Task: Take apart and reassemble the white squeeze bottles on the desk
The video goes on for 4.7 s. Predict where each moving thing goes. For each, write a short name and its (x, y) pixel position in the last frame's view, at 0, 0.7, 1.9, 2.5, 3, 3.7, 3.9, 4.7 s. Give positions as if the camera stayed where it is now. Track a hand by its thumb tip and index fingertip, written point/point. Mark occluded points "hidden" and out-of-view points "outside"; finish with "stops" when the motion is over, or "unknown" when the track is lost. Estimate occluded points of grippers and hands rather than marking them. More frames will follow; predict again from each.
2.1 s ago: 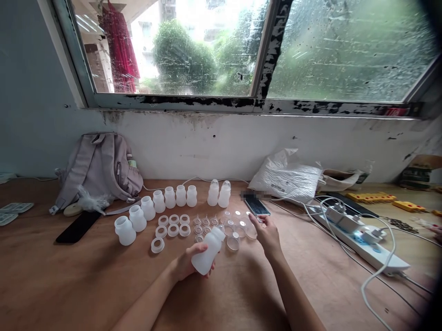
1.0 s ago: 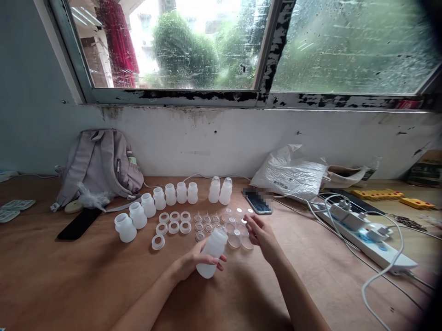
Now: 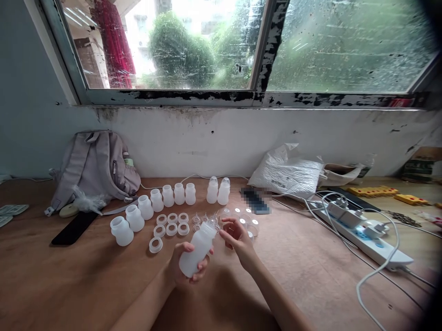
white plastic bottle: (195, 253) (201, 237) (205, 198) (200, 194) stops
white screw ring: (208, 231) (230, 226) (201, 260) (200, 255) (197, 235) (204, 235) (223, 218) (227, 218)
clear silicone nipple: (213, 223) (235, 224) (201, 253) (201, 250) (193, 233) (196, 231) (187, 223) (209, 239)
left hand: (194, 248)/(214, 252) (194, 230)/(206, 231) (206, 258)/(204, 247) (204, 257)/(204, 248) (192, 234)/(196, 231) (193, 228)/(194, 228) (190, 227)/(190, 223) (211, 241)/(213, 229)
right hand: (222, 230)/(223, 224) (239, 220)/(236, 218) (209, 195)/(208, 195) (204, 190)/(203, 186) (198, 239)/(194, 226) (206, 241)/(204, 224) (221, 226)/(224, 211) (224, 225)/(229, 210)

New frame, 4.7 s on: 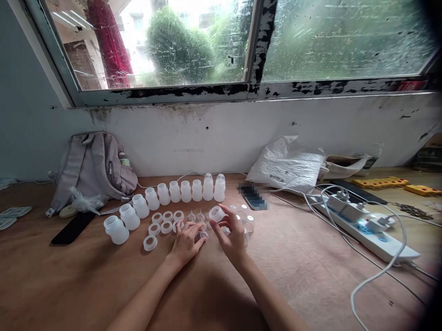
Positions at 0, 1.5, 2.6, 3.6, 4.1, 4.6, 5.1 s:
white plastic bottle: (208, 188) (208, 188) (209, 194) (197, 279) (196, 285) (194, 296) (196, 284)
clear dome cap: (209, 177) (209, 177) hidden (219, 275) (219, 282) (220, 294) (220, 279)
white screw ring: (217, 214) (162, 241) stops
white screw ring: (209, 181) (209, 181) hidden (209, 274) (209, 280) (208, 292) (207, 278)
clear silicone nipple: (202, 236) hidden (192, 237) stops
left hand: (204, 238)/(206, 226) (162, 246)/(159, 228) (165, 239)/(164, 225) (203, 292)/(205, 264) (201, 297)/(203, 271) (200, 309)/(204, 280) (205, 303)/(206, 274)
right hand: (214, 221)/(219, 207) (182, 251)/(182, 243) (209, 191)/(208, 183) (216, 283)/(215, 268) (216, 291)/(216, 274) (219, 310)/(218, 285) (210, 278)/(213, 280)

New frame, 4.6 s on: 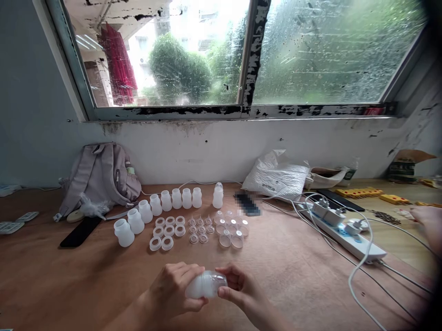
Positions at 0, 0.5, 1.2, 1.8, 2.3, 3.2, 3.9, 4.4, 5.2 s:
white plastic bottle: (198, 286) (199, 275) (203, 280) (180, 253) (192, 244) (189, 249) (192, 250) (189, 244) (182, 220)
clear dome cap: (219, 283) (219, 270) (241, 252) (255, 241) (248, 240) stops
white screw ring: (209, 284) (208, 272) (213, 275) (186, 248) (197, 233) (197, 227) (203, 230) (207, 221) (193, 253)
clear silicone nipple: hidden hidden hidden hidden (201, 228) (201, 221) (207, 223) (211, 218) (193, 249)
left hand: (202, 296)/(205, 272) (207, 288)/(207, 265) (210, 290)/(207, 273) (183, 255)/(183, 244) (199, 250)/(194, 233) (188, 246)/(203, 245) (196, 248)/(207, 244) (192, 240)/(203, 236) (182, 219)/(184, 211)
right hand: (219, 292)/(218, 276) (211, 267)/(213, 271) (216, 254)/(225, 274) (252, 238)/(256, 234) (239, 227)/(239, 226) (202, 227)/(207, 225) (210, 217)/(210, 222) (215, 214)/(213, 216) (194, 241)/(193, 242)

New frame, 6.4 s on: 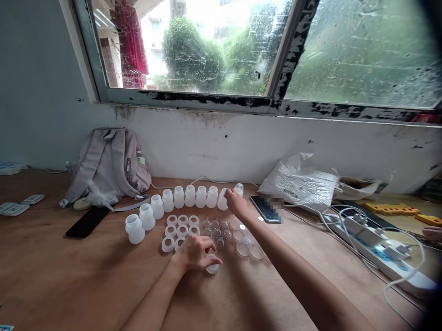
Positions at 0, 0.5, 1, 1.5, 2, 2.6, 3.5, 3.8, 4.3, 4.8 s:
white screw ring: (212, 266) (214, 263) (219, 261) (229, 245) (232, 247) (251, 238) (258, 232) (258, 232) (244, 243) (203, 260)
clear silicone nipple: (212, 259) (213, 258) (218, 255) (227, 239) (228, 243) (225, 241) (235, 244) (235, 244) (235, 245) hidden
left hand: (221, 262)/(214, 254) (221, 267)/(217, 259) (223, 259)/(222, 253) (225, 247)/(226, 238) (224, 247)/(224, 245) (221, 243)/(220, 238) (236, 247)/(235, 243) (236, 247)/(235, 243) (232, 251)/(235, 237) (199, 265)/(201, 264)
right hand: (227, 196)/(226, 196) (227, 199)/(227, 198) (240, 238)/(238, 234) (230, 254)/(230, 237) (232, 257)/(230, 239) (249, 246)/(248, 230) (256, 238)/(260, 224) (256, 238)/(260, 224) (243, 252)/(245, 237) (218, 271)/(216, 265)

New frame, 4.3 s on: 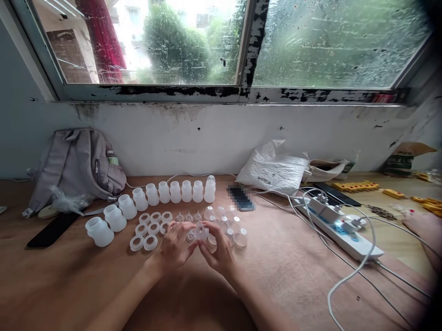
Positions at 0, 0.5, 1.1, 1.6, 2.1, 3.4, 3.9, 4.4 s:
white plastic bottle: (209, 190) (209, 190) (209, 190) (209, 190) (202, 205) (191, 277) (189, 263) (190, 263)
clear dome cap: (211, 179) (211, 179) (211, 179) (211, 179) (218, 195) (242, 206) (244, 221) (243, 221)
white screw ring: (202, 234) (169, 254) (166, 246) (164, 240) stops
white screw ring: (210, 184) (210, 184) (210, 184) (210, 184) (213, 198) (203, 254) (195, 239) (196, 239)
clear silicone nipple: hidden hidden hidden hidden hidden (207, 246) (196, 232) (198, 232)
left hand: (193, 242)/(196, 229) (164, 259)/(167, 258) (182, 233)/(186, 228) (186, 243)/(194, 240) (186, 239)/(179, 220) (194, 273)/(208, 275) (191, 253)/(202, 255) (194, 256)/(204, 255)
right hand: (202, 242)/(203, 227) (179, 263)/(178, 257) (194, 247)/(189, 243) (208, 185)/(209, 174) (210, 201)/(216, 189) (240, 202)/(247, 199) (244, 213)/(245, 211) (243, 214)/(243, 211)

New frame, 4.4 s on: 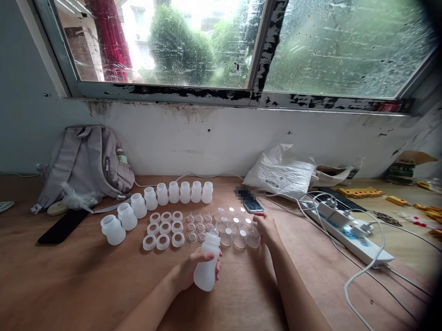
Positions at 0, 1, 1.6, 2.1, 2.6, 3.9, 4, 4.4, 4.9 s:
white plastic bottle: (207, 264) (207, 274) (200, 263) (201, 261) (178, 218) (217, 194) stops
white screw ring: (213, 240) (215, 242) (210, 238) (218, 227) (198, 261) (195, 260) (195, 260) (196, 257) (203, 239)
clear silicone nipple: (215, 233) hidden (214, 229) (222, 222) (199, 254) (196, 255) (196, 255) (197, 253) (197, 238)
left hand: (213, 256)/(221, 255) (217, 274)/(221, 264) (205, 263)/(216, 256) (199, 240)/(215, 250) (177, 217)/(180, 212) (187, 225)/(192, 222) (186, 224)/(191, 221) (186, 225)/(190, 219) (202, 246)/(205, 231)
right hand: (255, 216)/(254, 213) (206, 238)/(204, 236) (216, 223)/(217, 226) (226, 217)/(222, 213) (198, 255)/(200, 256) (222, 190)/(219, 187) (222, 189)/(220, 183) (191, 262)/(192, 251) (208, 244)/(208, 243)

